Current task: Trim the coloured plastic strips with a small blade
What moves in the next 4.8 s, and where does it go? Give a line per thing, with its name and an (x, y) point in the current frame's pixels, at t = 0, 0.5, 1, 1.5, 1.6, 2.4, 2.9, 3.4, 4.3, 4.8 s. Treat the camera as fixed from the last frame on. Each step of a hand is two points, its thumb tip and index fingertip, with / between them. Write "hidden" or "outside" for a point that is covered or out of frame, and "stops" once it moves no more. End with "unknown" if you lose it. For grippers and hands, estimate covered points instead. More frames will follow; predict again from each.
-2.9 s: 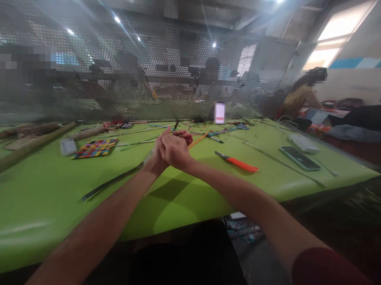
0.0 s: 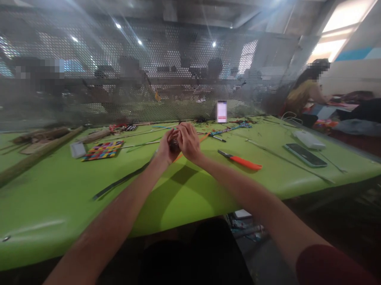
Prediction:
left hand: (174, 130)/(178, 131) (175, 128)/(175, 135) (183, 131)/(186, 132) (180, 130)/(184, 130) (181, 130)/(186, 130) (169, 121)/(185, 124) (174, 124)/(187, 129) (166, 123)/(179, 126) unknown
right hand: (179, 133)/(174, 129) (189, 125)/(184, 124) (178, 134)/(173, 132) (176, 135)/(170, 135) (177, 133)/(171, 133) (170, 136)/(172, 142) (162, 141)/(165, 144) (167, 136)/(162, 136) (174, 131)/(170, 121) (174, 138)/(168, 130)

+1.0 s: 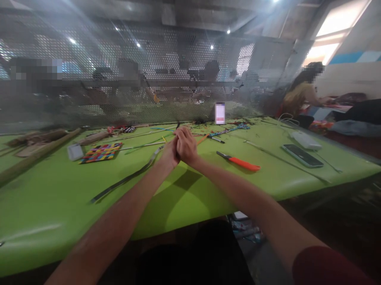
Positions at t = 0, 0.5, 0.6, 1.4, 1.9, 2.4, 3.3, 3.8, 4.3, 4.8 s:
small multicoloured woven ball: (177, 146) (176, 145) (175, 144) (171, 142) (170, 144) (168, 145) (175, 144) stops
left hand: (182, 132)/(185, 133) (179, 131)/(182, 131) (180, 131)/(184, 131) (168, 122)/(183, 125) (173, 125)/(186, 130) (165, 124)/(177, 127) unknown
right hand: (177, 135)/(172, 133) (175, 136)/(169, 136) (176, 134)/(170, 134) (169, 137)/(171, 143) (161, 142)/(164, 145) (166, 137)/(161, 137) (173, 132)/(169, 122) (173, 139)/(167, 131) (168, 137)/(163, 131) (169, 138)/(172, 142)

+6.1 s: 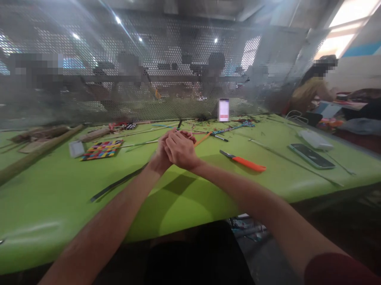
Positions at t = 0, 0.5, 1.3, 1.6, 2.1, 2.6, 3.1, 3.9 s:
small multicoloured woven ball: hidden (176, 141) hidden hidden (173, 141) (169, 147) (172, 145) (178, 142)
left hand: (177, 127)/(183, 131) (174, 120)/(182, 123) (180, 126)/(184, 126) (179, 128)/(185, 128) (171, 120)/(186, 127) (170, 119)/(186, 124) (171, 117)/(188, 126) (176, 120)/(185, 126)
right hand: (163, 142)/(167, 145) (174, 131)/(170, 121) (175, 138)/(166, 132) (173, 135)/(168, 131) (172, 139)/(171, 137) (162, 142)/(168, 147) (168, 136)/(166, 141) (175, 134)/(173, 133)

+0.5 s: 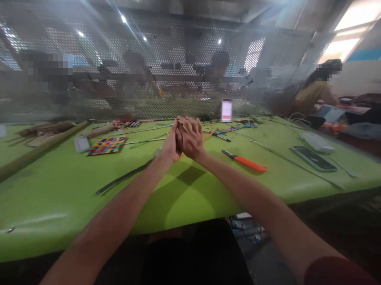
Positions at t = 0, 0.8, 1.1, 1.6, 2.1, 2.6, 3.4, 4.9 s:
small multicoloured woven ball: (179, 139) hidden hidden (176, 140) (171, 145) (175, 143) (181, 141) (173, 142)
left hand: (178, 119)/(185, 122) (183, 125)/(187, 126) (182, 128)/(188, 128) (175, 119)/(189, 127) (173, 118)/(189, 123) (175, 116)/(191, 125) (179, 119)/(188, 125) (171, 121)/(193, 123)
right hand: (177, 130)/(174, 120) (178, 137)/(170, 131) (176, 134)/(171, 130) (175, 137)/(173, 136) (166, 140)/(171, 145) (172, 135)/(170, 139) (178, 133)/(176, 132) (172, 138)/(174, 141)

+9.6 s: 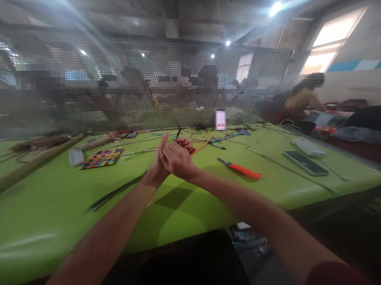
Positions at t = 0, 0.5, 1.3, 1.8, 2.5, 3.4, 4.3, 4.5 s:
small multicoloured woven ball: hidden hidden hidden hidden (174, 149) (161, 150) (169, 147) (180, 146)
left hand: (169, 128)/(184, 136) (173, 133)/(180, 142) (175, 137)/(181, 136) (180, 140)/(183, 140) (172, 135)/(180, 141) (165, 133)/(168, 134) (168, 132)/(173, 136) (173, 134)/(183, 137)

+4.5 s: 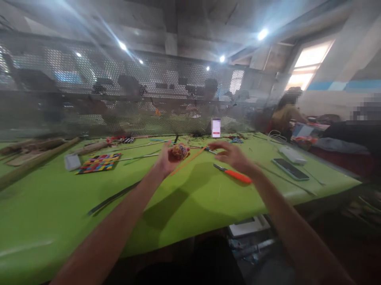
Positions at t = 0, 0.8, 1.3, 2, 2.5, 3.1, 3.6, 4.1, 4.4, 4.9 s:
small multicoloured woven ball: (180, 152) (239, 140) (258, 154) stops
orange-handled knife: (233, 174) (233, 174) (233, 174) (233, 174) (233, 174) (233, 174) (233, 174) (224, 161) (218, 153) (209, 145)
orange plastic strip: (191, 161) (191, 161) (191, 161) (191, 161) (191, 161) (191, 161) (198, 157) (202, 163) (191, 156) (192, 134)
left hand: (173, 140)/(182, 143) (176, 146)/(177, 149) (179, 153)/(178, 154) (178, 160)/(178, 162) (176, 160)/(176, 162) (180, 160)/(179, 154) (179, 170)/(177, 165) (179, 171)/(178, 165) (178, 171)/(177, 166) (184, 159)/(181, 162)
right hand: (213, 157)/(208, 147) (233, 144)/(233, 141) (254, 150)/(258, 152) (251, 144)/(253, 143) (258, 136)/(259, 136) (194, 155)/(191, 152) (211, 160)/(212, 159) (224, 164)/(221, 164) (209, 147)/(205, 149) (201, 148)/(205, 150)

